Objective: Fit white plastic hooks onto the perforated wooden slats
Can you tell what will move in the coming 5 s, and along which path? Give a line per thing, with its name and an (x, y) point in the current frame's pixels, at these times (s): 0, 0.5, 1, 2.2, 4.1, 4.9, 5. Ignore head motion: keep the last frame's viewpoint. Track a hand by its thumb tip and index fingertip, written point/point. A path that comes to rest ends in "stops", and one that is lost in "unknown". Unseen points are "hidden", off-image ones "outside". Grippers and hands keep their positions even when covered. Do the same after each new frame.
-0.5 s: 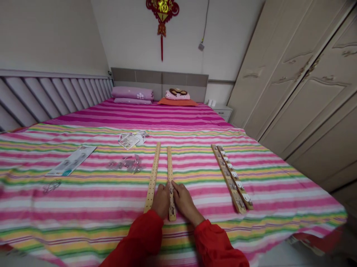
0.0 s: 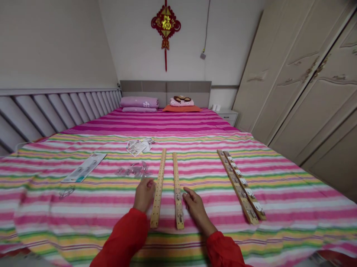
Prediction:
clear adhesive hook: hidden (138, 174) (147, 179) (178, 185) stops
left hand: (155, 184)/(156, 181) (142, 179)/(142, 182) (147, 181)/(146, 182) (176, 184)/(176, 180) stops
right hand: (184, 193)/(183, 187) (184, 192)/(183, 190) (184, 191)/(183, 190) (182, 184)/(181, 183) (179, 180)/(177, 176) (180, 184)/(177, 175) (182, 182)/(179, 175)

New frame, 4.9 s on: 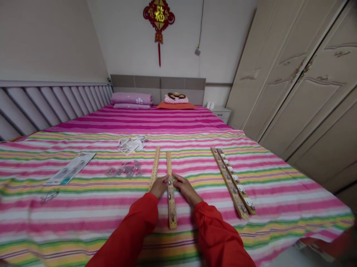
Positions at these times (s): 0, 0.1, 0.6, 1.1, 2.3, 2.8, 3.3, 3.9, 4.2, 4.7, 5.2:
clear adhesive hook: hidden hidden (135, 167) (137, 167) (178, 178) (175, 175) (171, 168) (170, 168) (170, 170) stops
left hand: (171, 184)/(173, 178) (170, 183)/(171, 177) (138, 173)/(140, 172) (138, 170)/(139, 170) (178, 177)/(176, 179) (176, 173)/(174, 174) (170, 169)/(168, 170) (168, 171)/(167, 171) (168, 172)/(167, 171) (167, 171)/(170, 167) (168, 171)/(171, 168)
right hand: (174, 183)/(171, 174) (175, 181)/(172, 173) (175, 177)/(174, 176) (176, 176)/(174, 176) (181, 177)/(180, 175) (179, 175)/(179, 171) (174, 166)/(174, 166) (172, 167)/(172, 167) (172, 168)/(171, 167) (172, 168)/(171, 164) (171, 169)/(168, 165)

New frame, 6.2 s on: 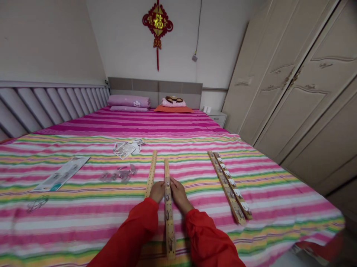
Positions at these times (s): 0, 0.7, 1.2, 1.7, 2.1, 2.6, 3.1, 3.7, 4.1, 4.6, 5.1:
perforated wooden slat with hooks: (168, 205) (170, 217) stops
clear adhesive hook: (169, 215) (169, 231) stops
clear adhesive hook: (168, 198) (169, 210) stops
clear adhesive hook: (167, 184) (169, 193) stops
clear adhesive hook: hidden hidden (119, 180) (147, 182) (165, 187) (170, 194) (170, 185) (168, 178) stops
left hand: (167, 183)/(170, 188) (142, 181)/(144, 178) (127, 181)/(125, 184) (145, 186)/(148, 184) (158, 196)/(164, 194) (164, 194)/(169, 194) (166, 185)/(167, 179) (167, 176)/(165, 178) stops
right hand: (171, 181)/(166, 177) (174, 190)/(172, 186) (173, 190)/(172, 188) (173, 186)/(172, 189) (173, 181)/(169, 188) (170, 190)/(169, 189) (173, 182)/(175, 182) (170, 175)/(171, 176) stops

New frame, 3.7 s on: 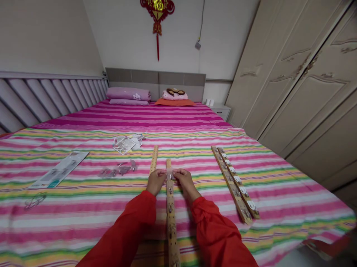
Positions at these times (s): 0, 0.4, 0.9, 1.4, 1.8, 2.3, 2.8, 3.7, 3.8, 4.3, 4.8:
clear adhesive hook: hidden hidden hidden hidden hidden hidden hidden (133, 162) (135, 162) (157, 170) (166, 176)
left hand: (169, 173)/(167, 174) (168, 174)/(167, 174) (167, 174)/(167, 175) (167, 174)/(167, 173) (167, 176)/(169, 172) (171, 177)/(172, 177) (160, 173)/(161, 172) (135, 161)/(132, 167) (137, 161)/(134, 165) (158, 173)/(155, 175) (164, 175)/(160, 181)

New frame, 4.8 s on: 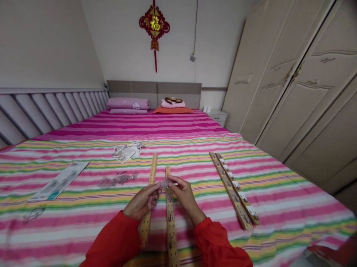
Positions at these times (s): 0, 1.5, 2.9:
clear adhesive hook: (165, 183) (167, 175) (168, 174)
left hand: (164, 182)/(160, 189) (168, 177)/(166, 175) (165, 174)/(167, 171)
right hand: (168, 183)/(167, 176) (171, 174)/(170, 173) (171, 173)/(171, 175)

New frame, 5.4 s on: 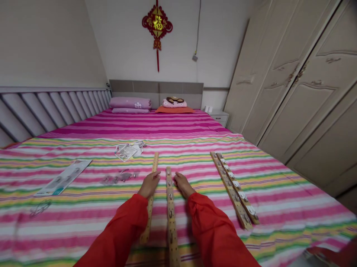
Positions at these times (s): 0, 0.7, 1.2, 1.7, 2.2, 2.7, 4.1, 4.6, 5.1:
perforated wooden slat with hooks: (171, 215) (171, 215) (181, 208) (192, 201) (220, 190) (223, 193) stops
bare perforated wooden slat: (155, 168) (155, 168) (155, 168) (155, 168) (155, 168) (155, 168) (155, 200) stops
left hand: (157, 177)/(159, 174) (138, 192)/(141, 189) (138, 192)/(140, 190) (138, 192)/(140, 190) (138, 192)/(139, 190) (138, 192)/(140, 190) (138, 193)/(141, 192) (137, 193)/(139, 191) (136, 178)/(135, 178)
right hand: (174, 176)/(172, 172) (194, 262)/(187, 263) unknown

